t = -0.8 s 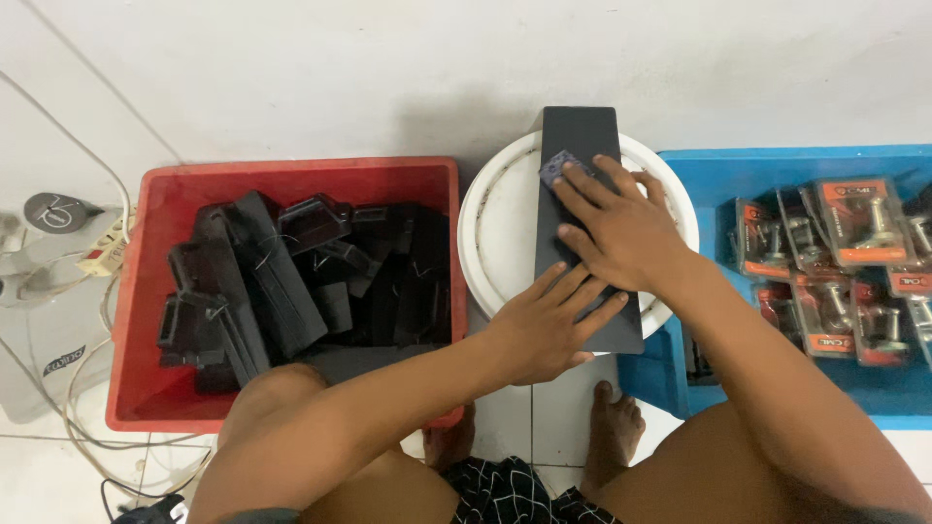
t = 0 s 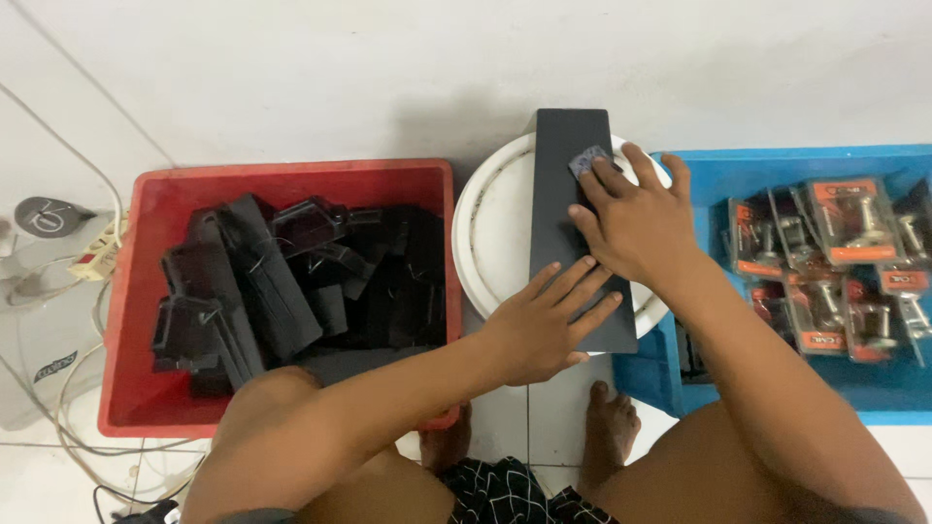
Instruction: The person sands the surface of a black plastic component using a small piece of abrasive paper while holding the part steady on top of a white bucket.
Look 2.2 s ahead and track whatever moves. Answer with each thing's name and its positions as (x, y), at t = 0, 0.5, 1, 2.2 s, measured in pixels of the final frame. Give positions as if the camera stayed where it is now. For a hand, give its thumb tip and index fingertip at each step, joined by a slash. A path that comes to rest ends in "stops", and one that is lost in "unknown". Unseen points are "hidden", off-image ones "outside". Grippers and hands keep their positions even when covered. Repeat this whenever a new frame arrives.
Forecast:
right hand: (576, 208)/(583, 179) (576, 205)/(581, 179) (582, 221)/(578, 185) (572, 183)/(575, 173)

